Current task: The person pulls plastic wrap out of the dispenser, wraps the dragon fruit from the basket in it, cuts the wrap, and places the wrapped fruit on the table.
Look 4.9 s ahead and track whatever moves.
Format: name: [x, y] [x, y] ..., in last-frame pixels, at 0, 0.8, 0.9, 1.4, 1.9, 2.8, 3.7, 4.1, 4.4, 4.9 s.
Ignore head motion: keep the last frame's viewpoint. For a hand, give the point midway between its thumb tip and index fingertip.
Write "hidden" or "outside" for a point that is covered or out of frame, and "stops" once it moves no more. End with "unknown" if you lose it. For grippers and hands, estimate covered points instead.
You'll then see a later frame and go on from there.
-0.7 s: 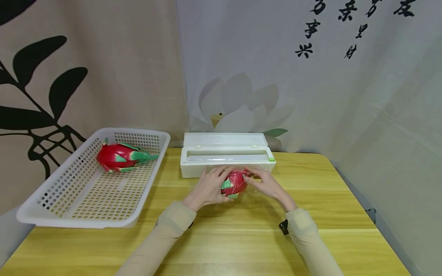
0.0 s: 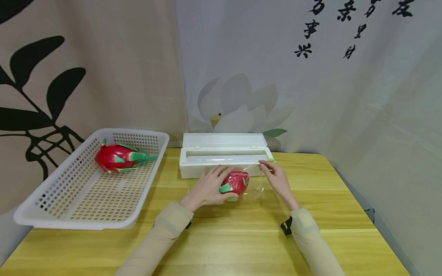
red dragon fruit: [232, 183] [234, 193] [235, 195] [237, 202] stops
sheet of clear plastic wrap: [234, 181] [234, 185] [233, 187] [234, 192] stops
left hand: [232, 181] [235, 191] [235, 191] [239, 203] [237, 205] [262, 163] [265, 164] stops
right hand: [255, 163] [265, 159] stops

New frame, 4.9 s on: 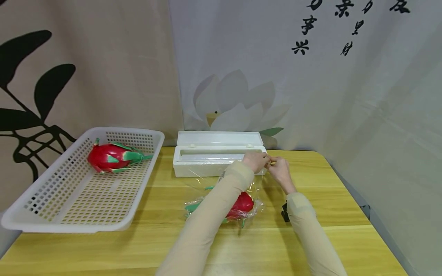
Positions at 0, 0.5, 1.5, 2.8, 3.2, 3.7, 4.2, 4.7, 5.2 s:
left hand: [262, 163] [263, 162] [259, 164] [250, 160] [232, 162] [218, 164] [196, 164] [188, 164] [185, 165]

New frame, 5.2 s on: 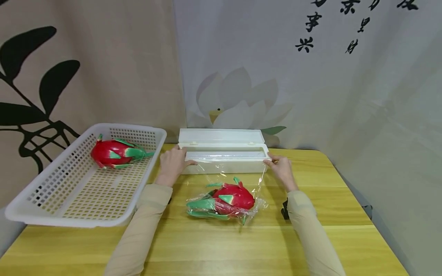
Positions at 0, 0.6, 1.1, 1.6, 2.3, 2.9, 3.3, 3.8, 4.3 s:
sheet of clear plastic wrap: [229, 191] [229, 191] [228, 194] [228, 200] [228, 201] [228, 201] [230, 202] stops
left hand: [186, 162] [192, 161] [192, 168] [195, 194] [202, 204] [205, 196] [205, 189] [208, 195] [208, 197]
right hand: [262, 156] [262, 160] [267, 170] [263, 200] [245, 204] [246, 193] [245, 189] [248, 188] [250, 191]

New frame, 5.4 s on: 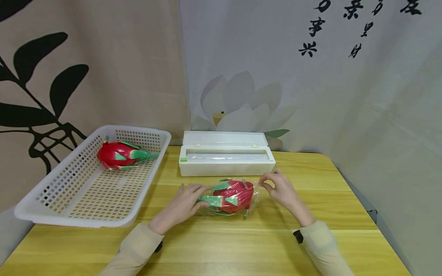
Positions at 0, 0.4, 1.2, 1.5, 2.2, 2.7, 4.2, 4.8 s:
left hand: [207, 196] [207, 195] [205, 191] [203, 194] [204, 195] [206, 197] [213, 190] [215, 189]
right hand: [255, 185] [247, 180] [241, 184] [236, 189] [236, 187] [241, 184] stops

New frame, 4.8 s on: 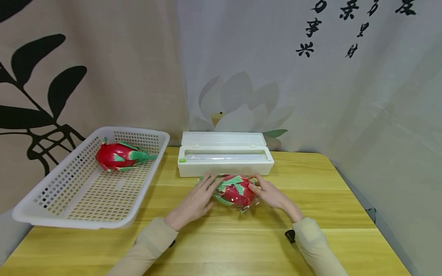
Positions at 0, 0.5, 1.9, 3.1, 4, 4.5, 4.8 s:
red dragon fruit: [234, 191] [228, 188] [224, 189] [247, 188] [281, 187] [300, 188] [312, 188]
sheet of clear plastic wrap: [234, 191] [228, 188] [224, 189] [247, 188] [281, 187] [300, 188] [312, 188]
left hand: [214, 189] [210, 189] [154, 171] [154, 166] stops
right hand: [243, 182] [242, 176] [221, 186] [245, 185] [279, 183] [299, 184] [310, 184]

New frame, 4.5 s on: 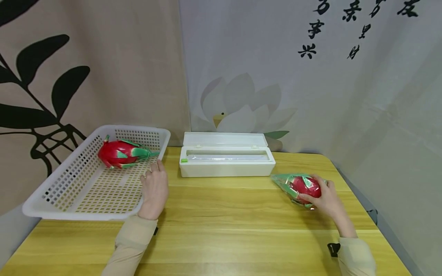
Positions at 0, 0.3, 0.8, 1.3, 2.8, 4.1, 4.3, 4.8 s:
red dragon fruit: [303, 189] [314, 189] [329, 193] [330, 193] [333, 198] stops
sheet of clear plastic wrap: [303, 189] [314, 189] [329, 193] [330, 193] [333, 199] stops
left hand: [156, 166] [155, 166] [155, 166] [156, 166] [193, 155] [191, 149] stops
right hand: [301, 185] [312, 185] [328, 188] [329, 188] [262, 157] [258, 158] [258, 158] [256, 155]

